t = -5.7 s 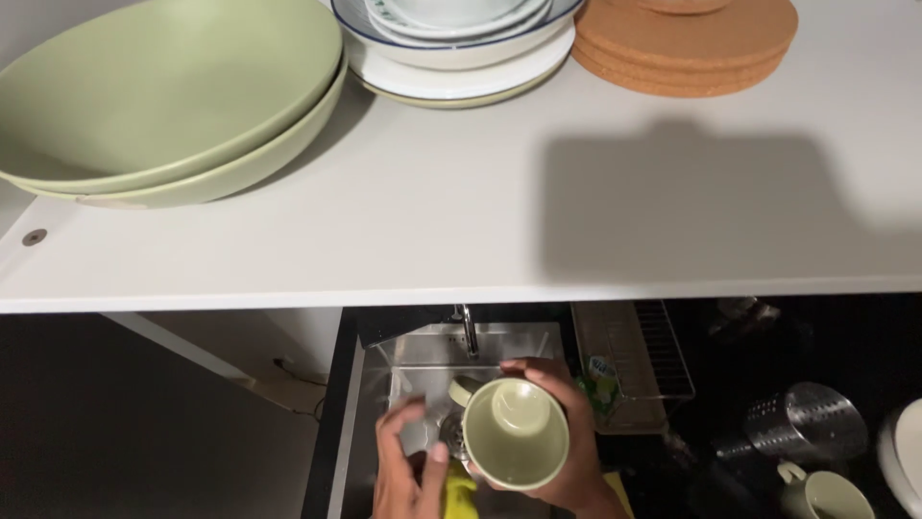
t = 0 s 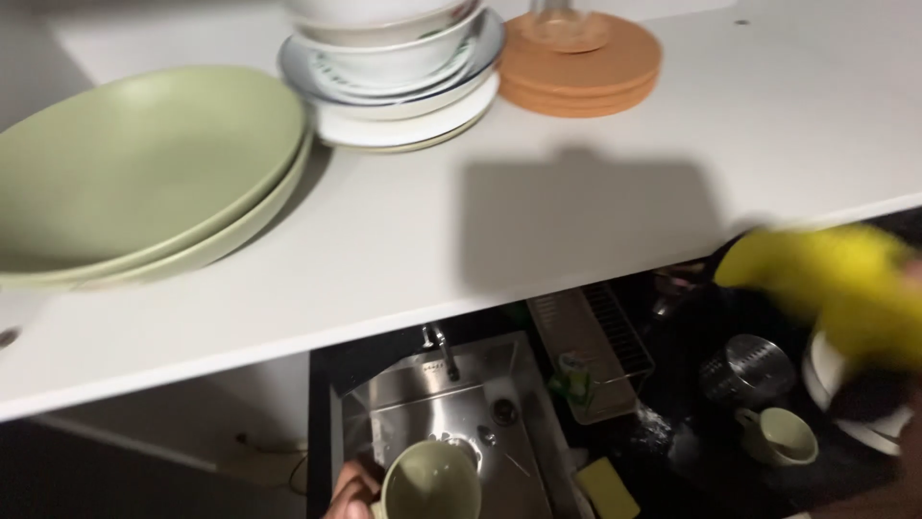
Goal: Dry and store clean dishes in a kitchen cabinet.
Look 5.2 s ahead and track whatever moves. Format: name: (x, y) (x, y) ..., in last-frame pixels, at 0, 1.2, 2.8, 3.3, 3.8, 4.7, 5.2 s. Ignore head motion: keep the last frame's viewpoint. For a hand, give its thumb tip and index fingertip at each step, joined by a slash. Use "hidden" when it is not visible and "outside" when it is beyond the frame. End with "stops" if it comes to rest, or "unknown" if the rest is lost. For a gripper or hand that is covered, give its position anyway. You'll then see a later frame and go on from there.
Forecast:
pale green mug: (431, 484) outside (651, 503) (681, 249) (711, 271) (737, 333) (853, 314)
yellow and gray cloth: (833, 296) outside hidden hidden hidden outside (854, 468)
left hand: (376, 497)/(394, 503) outside (518, 490)/(522, 514) (662, 135)/(697, 158) (697, 184)/(726, 196) (720, 229)/(787, 242) (798, 230)/(842, 267)
right hand: (848, 463)/(831, 386) outside unknown

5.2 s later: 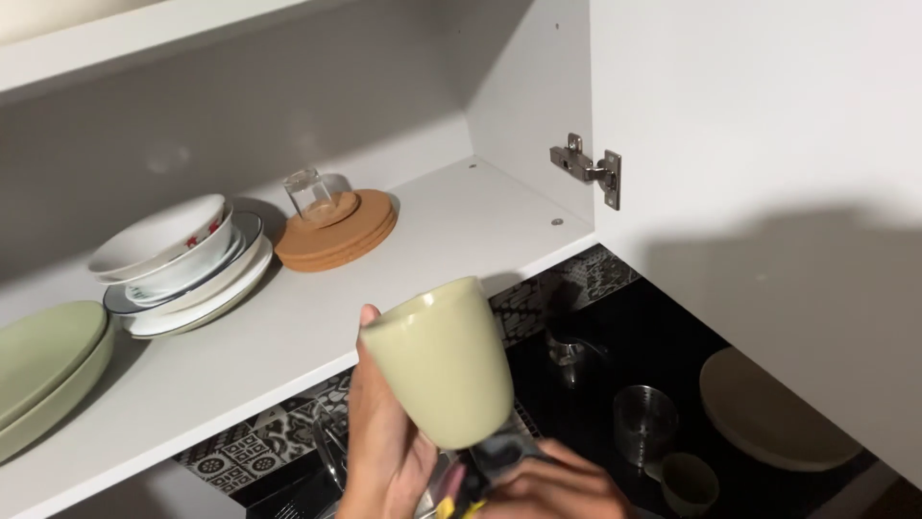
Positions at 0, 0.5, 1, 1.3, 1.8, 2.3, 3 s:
pale green mug: (441, 362) (493, 315) (464, 328) (476, 349) (453, 203) (451, 171) (456, 160)
yellow and gray cloth: (483, 473) (538, 375) (585, 370) (509, 456) (601, 468) (628, 491) (625, 501)
left hand: (369, 322)/(428, 333) (418, 326)/(468, 326) (400, 348)/(424, 373) (426, 397)/(445, 415) (393, 189)/(423, 206) (417, 145)/(438, 166) (476, 154)/(464, 169)
right hand: (512, 500)/(499, 480) (521, 394)/(513, 357) (561, 374)/(615, 337) (521, 477)/(534, 440) (603, 477)/(595, 441) (635, 491)/(625, 465) (638, 506)/(622, 476)

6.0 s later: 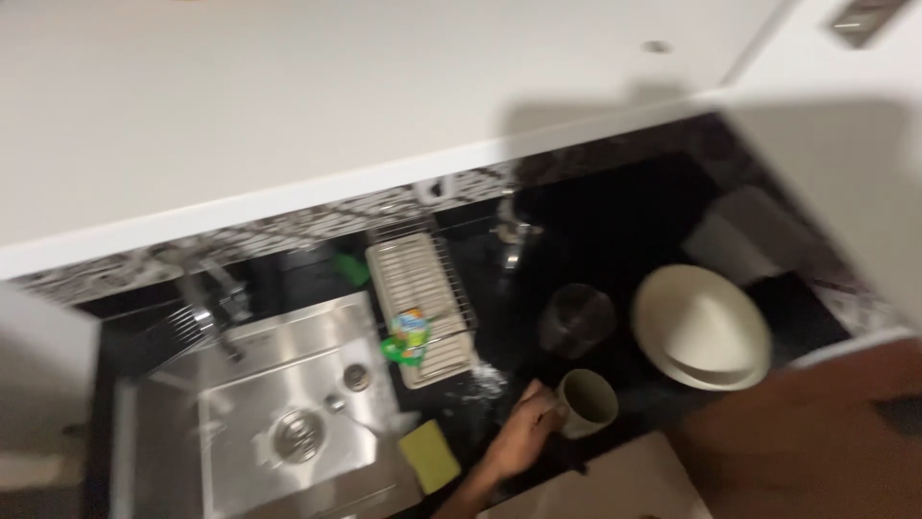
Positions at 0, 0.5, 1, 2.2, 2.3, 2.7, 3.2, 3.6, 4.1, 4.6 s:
pale green mug: (585, 404) (302, 453) (197, 492) outside outside outside outside outside (85, 515) (21, 471)
yellow and gray cloth: hidden hidden (363, 456) (335, 447) (141, 514) outside (110, 437) (82, 486) (157, 448) (308, 397)
left hand: (550, 414)/(551, 411) (276, 466)/(285, 480) (131, 493)/outside outside outside (28, 500)/outside (26, 477)/(41, 494) (32, 471)/(43, 512) (67, 442)/(67, 489) outside

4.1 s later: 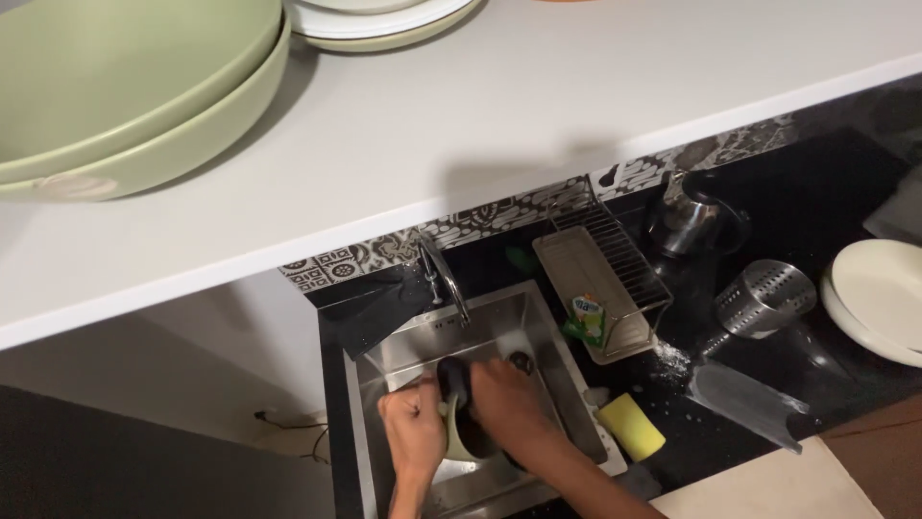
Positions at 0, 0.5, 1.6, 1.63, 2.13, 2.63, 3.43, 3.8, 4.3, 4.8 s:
pale green mug: (464, 431) (409, 396) (438, 350) (432, 359) (402, 356) (479, 411) (441, 372) (396, 362) (454, 363) (399, 358)
yellow and gray cloth: (460, 396) (574, 361) (490, 366) (467, 363) (539, 410) (513, 343) (507, 394) (490, 408) (446, 447) (561, 418)
left hand: (425, 377)/(424, 416) (360, 364)/(365, 390) (381, 360)/(412, 373) (389, 361)/(421, 371) (357, 356)/(365, 383) (420, 379)/(428, 407) (382, 366)/(426, 379) (332, 366)/(358, 391) (451, 394)/(440, 408) (335, 357)/(369, 375)
right hand: (475, 411)/(472, 381) (560, 393)/(567, 364) (482, 411)/(510, 357) (460, 409)/(495, 337) (560, 412)/(568, 427) (512, 337)/(491, 375) (523, 475)/(520, 488) unknown

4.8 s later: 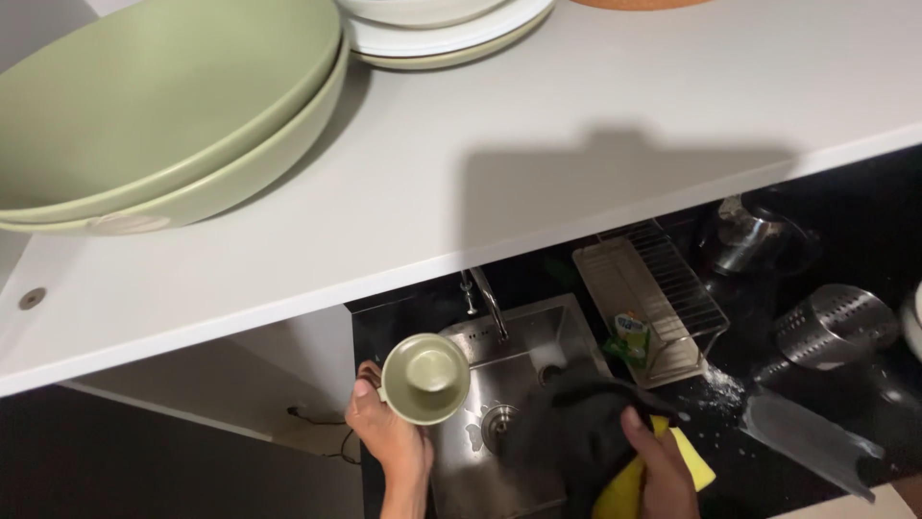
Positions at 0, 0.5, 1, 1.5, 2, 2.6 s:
pale green mug: (425, 378) (462, 375) (516, 437) (475, 432) (464, 416) (482, 430)
yellow and gray cloth: (591, 440) (498, 430) (535, 491) (581, 458) (524, 495) outside
left hand: (361, 378)/(394, 394) (412, 390)/(449, 389) (442, 432)/(460, 448) (406, 435)/(441, 434) (407, 452)/(435, 453) (436, 472)/(477, 438)
right hand: outside/(579, 476) (493, 474)/(481, 429) (556, 386)/(530, 390) (579, 451)/(580, 456) outside/(519, 485) outside/(526, 486)

